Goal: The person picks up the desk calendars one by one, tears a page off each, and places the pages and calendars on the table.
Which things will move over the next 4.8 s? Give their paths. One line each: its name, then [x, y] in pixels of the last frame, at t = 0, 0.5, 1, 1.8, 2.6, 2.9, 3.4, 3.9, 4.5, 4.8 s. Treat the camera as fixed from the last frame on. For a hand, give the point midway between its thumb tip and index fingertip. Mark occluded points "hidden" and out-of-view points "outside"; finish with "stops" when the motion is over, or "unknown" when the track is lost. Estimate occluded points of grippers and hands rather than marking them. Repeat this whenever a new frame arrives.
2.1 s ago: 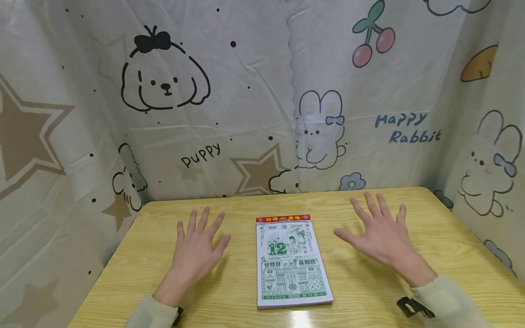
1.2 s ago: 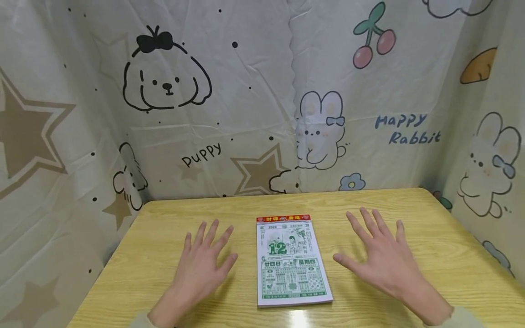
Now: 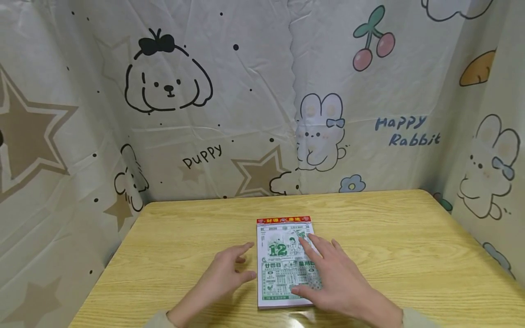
left hand: [255, 255] [257, 258] [259, 260] [258, 261] [259, 263] [260, 265] stops
right hand: [295, 259] [283, 269] [281, 275] [278, 279] [284, 273] [288, 272] [282, 267] [279, 273] [283, 268] [290, 264]

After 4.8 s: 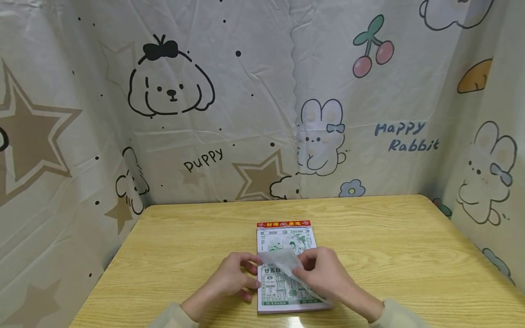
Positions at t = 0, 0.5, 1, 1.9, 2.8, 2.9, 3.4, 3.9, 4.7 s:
green and white calendar page numbered 12: [290, 258] [292, 252] [296, 254] [298, 254] [301, 254] stops
right hand: [291, 268] [295, 251] [302, 243] [309, 233] [314, 236] [315, 236] [319, 237] stops

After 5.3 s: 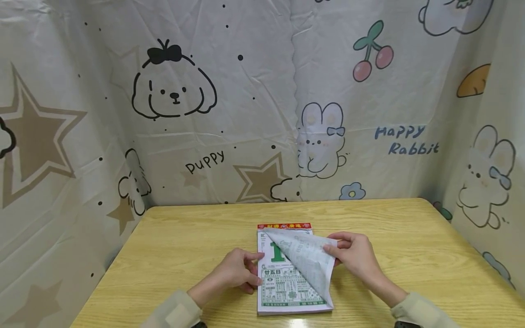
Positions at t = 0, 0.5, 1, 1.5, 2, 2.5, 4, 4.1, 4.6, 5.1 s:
green and white calendar page numbered 12: [306, 255] [307, 255] [310, 254] [311, 254] [317, 254] [319, 254] [326, 255] [326, 255] [329, 255] [331, 254]
right hand: [324, 241] [326, 241] [331, 240] [333, 239] [341, 238] [342, 237] [352, 235] [352, 235] [355, 235] [359, 235]

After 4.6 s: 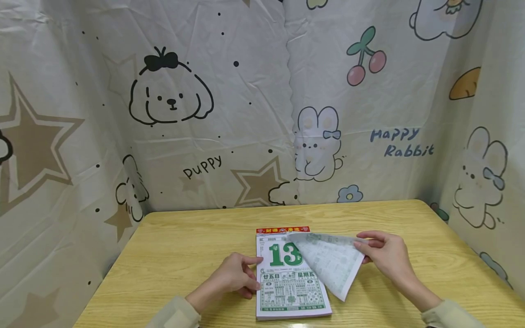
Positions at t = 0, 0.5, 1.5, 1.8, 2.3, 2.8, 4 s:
green and white calendar page numbered 12: [327, 258] [329, 257] [329, 256] [330, 256] [331, 255] [333, 257] [343, 255]
right hand: [353, 237] [357, 238] [357, 238] [357, 238] [358, 236] [360, 237] [373, 238]

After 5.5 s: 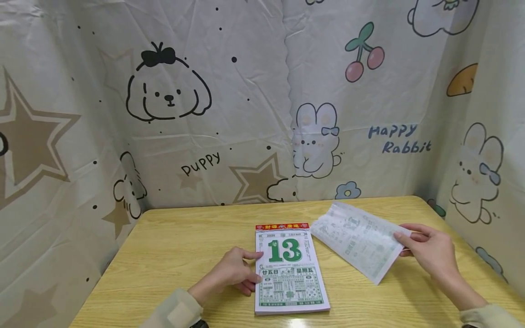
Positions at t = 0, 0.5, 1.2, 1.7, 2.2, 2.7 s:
green and white calendar page numbered 12: [359, 240] [363, 236] [388, 212] [367, 248] [355, 253] [350, 258]
right hand: [394, 228] [397, 225] [419, 202] [357, 263] [335, 265] [337, 254]

